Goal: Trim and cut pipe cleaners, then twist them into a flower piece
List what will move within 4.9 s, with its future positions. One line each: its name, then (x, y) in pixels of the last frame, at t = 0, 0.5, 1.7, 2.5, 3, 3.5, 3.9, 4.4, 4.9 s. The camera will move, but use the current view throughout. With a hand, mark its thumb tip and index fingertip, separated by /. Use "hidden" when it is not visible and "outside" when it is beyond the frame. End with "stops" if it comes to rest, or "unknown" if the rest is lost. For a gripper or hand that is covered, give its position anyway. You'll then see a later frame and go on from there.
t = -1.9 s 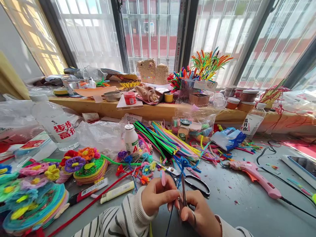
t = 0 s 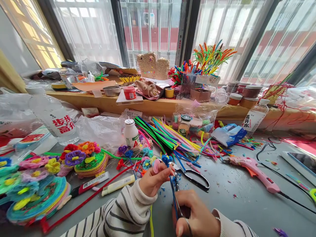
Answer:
small silver scissors: (177, 204) (178, 201) (180, 193) (205, 186) (201, 187) (200, 184) (204, 182) (221, 175) (219, 171)
blue pipe cleaner flower: (167, 160) (165, 159) (162, 158) (149, 155) (108, 144) (123, 153) (131, 157) stops
left hand: (171, 173)/(170, 176) (169, 170)/(169, 174) (166, 168)/(167, 167) (149, 164)/(150, 165) (110, 152)/(108, 151) unknown
right hand: (179, 235)/(182, 226) (168, 230)/(190, 217) (167, 206)/(177, 213) (193, 194)/(196, 202) (191, 195)/(194, 205) (189, 195)/(193, 203) (193, 188)/(196, 195) (211, 176)/(216, 183) (215, 175)/(217, 180)

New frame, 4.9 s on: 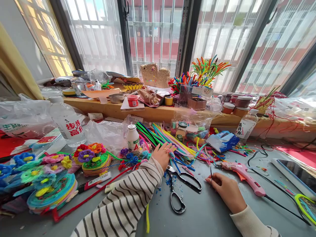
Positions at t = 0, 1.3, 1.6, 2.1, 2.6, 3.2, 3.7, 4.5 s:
left hand: (169, 160)/(174, 148) (163, 165)/(168, 154) (168, 164)/(174, 152) (180, 162)/(183, 151) (179, 165)/(181, 155) stops
right hand: (207, 177)/(209, 182) (184, 149)/(182, 147) (186, 148)/(185, 148) (186, 151)/(184, 152) (189, 150)/(186, 148) (186, 148)/(183, 148) (186, 148)/(184, 149) (182, 153)/(182, 154)

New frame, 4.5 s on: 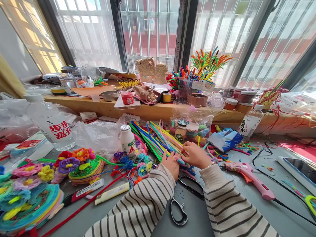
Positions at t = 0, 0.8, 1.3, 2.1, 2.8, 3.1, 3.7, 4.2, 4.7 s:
left hand: (179, 167)/(182, 156) (179, 168)/(181, 162) (180, 167)/(182, 159) (183, 171)/(187, 165) (183, 172)/(187, 167) stops
right hand: (183, 154)/(182, 155) (185, 153)/(184, 155) (182, 151)/(183, 154) (181, 150)/(181, 154) (182, 153)/(181, 154) (181, 154)/(181, 155) (177, 146)/(178, 150) (182, 152)/(181, 155) (179, 145)/(179, 150)

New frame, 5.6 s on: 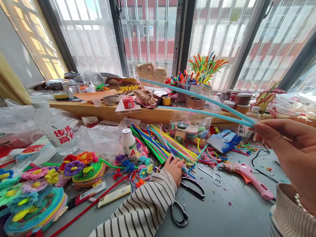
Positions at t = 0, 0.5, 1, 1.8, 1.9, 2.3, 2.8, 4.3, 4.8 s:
pair of light blue pipe cleaners: (200, 102) (165, 144) (159, 154) (176, 154) (175, 154) (173, 144) (186, 155) (182, 151) (181, 134)
left hand: (184, 175)/(188, 167) (172, 151)/(173, 153) (148, 146)/(145, 146) (155, 151)/(154, 151) (151, 150)/(151, 149) (145, 149)/(148, 147) (159, 155)/(161, 155) (160, 153)/(164, 150) (170, 126)/(176, 128)
right hand: (245, 151)/(235, 156) (194, 172)/(194, 178) (196, 168)/(195, 173) (217, 152)/(208, 144) (218, 152)/(208, 143) (206, 155)/(204, 147) (193, 151)/(188, 154) (179, 152)/(176, 153) (174, 170)/(165, 167)

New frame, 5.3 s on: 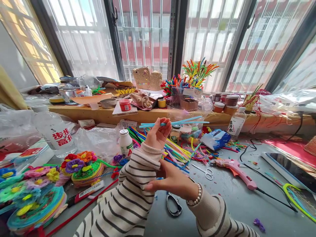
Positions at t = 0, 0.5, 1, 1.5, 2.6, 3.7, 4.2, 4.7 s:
pair of light blue pipe cleaners: (174, 123) (171, 127) (174, 125) (172, 126) (172, 142) (178, 138) (162, 136) (162, 138)
left hand: (159, 120)/(164, 119) (154, 123)/(159, 121) (152, 122)/(156, 121) (149, 121)/(152, 119) (140, 129)/(143, 127) (141, 130)/(144, 129) (127, 130)/(133, 129) (127, 123)/(133, 128)
right hand: (148, 187)/(145, 163) (156, 167)/(154, 168) (153, 179)/(150, 177) (151, 179)/(151, 180) (164, 158)/(167, 184) (132, 208)/(129, 174) (152, 170)/(147, 172) (167, 162)/(165, 181)

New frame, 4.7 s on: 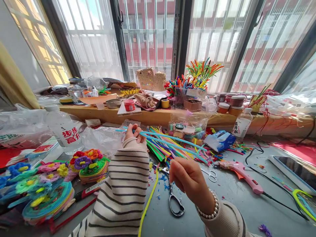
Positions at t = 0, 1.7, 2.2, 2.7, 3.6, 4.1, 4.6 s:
pair of light blue pipe cleaners: (165, 138) hidden (177, 137) (176, 142) (155, 129) (152, 125) (168, 133)
right hand: (170, 161)/(168, 180) (153, 172)/(150, 169) (153, 177)/(150, 178) (152, 164)/(154, 181) (100, 227)/(115, 218) unknown

